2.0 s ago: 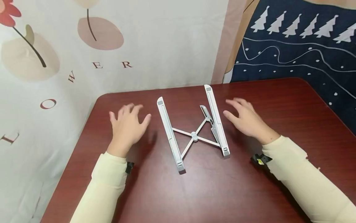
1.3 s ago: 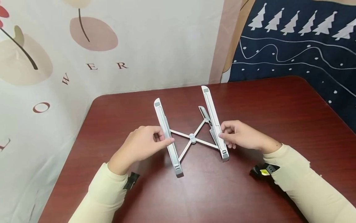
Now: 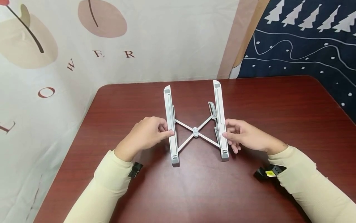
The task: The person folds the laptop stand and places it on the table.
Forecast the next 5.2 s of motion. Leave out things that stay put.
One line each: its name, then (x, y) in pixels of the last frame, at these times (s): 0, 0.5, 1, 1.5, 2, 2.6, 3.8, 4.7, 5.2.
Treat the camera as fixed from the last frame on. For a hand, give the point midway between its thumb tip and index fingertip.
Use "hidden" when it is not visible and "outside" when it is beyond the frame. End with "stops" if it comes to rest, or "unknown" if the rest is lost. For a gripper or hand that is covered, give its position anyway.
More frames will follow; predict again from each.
left hand: (165, 135) (166, 134) (165, 139) (166, 141) (167, 141) (168, 141) (175, 144) (181, 146) (185, 148)
right hand: (218, 134) (217, 135) (216, 134) (212, 135) (211, 136) (211, 141) (207, 145) (204, 147) (202, 149)

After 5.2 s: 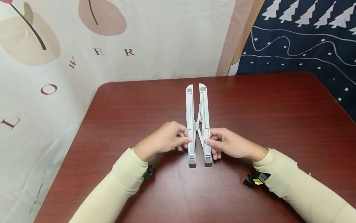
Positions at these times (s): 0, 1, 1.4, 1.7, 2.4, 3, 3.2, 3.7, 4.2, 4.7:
right hand: (201, 144) (197, 145) (197, 146) (196, 146) (194, 145) (195, 146) (195, 146) (207, 107) (198, 89) (198, 91)

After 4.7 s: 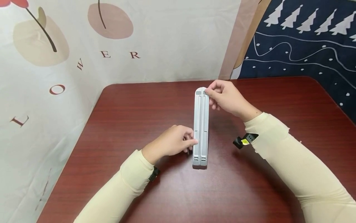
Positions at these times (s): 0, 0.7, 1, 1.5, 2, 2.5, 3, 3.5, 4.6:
silver folding laptop stand: (201, 129) (203, 129) (205, 130) (209, 130) stops
left hand: (189, 144) (191, 144) (192, 145) (195, 144) (195, 144) (194, 148) (191, 158) (190, 162) (185, 159)
right hand: (201, 93) (206, 94) (211, 94) (218, 96) (219, 96) (222, 102) (216, 115) (216, 117) (219, 119)

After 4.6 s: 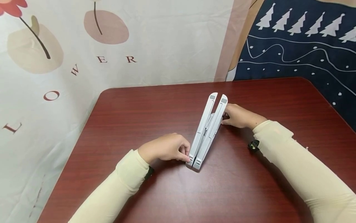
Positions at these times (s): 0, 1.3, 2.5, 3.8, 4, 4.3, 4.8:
silver folding laptop stand: (207, 131) (203, 130) (203, 129) (202, 127) (202, 128) (201, 126) (200, 124)
left hand: (182, 161) (171, 150) (179, 143) (174, 142) (174, 142) (173, 140) (173, 135)
right hand: (215, 120) (219, 125) (221, 127) (218, 123) (218, 124) (218, 125) (219, 126)

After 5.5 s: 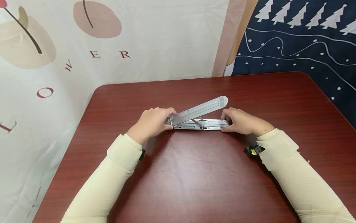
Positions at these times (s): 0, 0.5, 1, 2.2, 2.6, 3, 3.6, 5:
silver folding laptop stand: (197, 118) (197, 116) (198, 118) (203, 125) (203, 127) (203, 129) (204, 130) (203, 134)
left hand: (169, 123) (170, 118) (171, 115) (176, 113) (177, 110) (181, 110) (185, 109) (189, 111)
right hand: (218, 126) (218, 128) (217, 134) (212, 138) (210, 137) (209, 138) (209, 139) (211, 142)

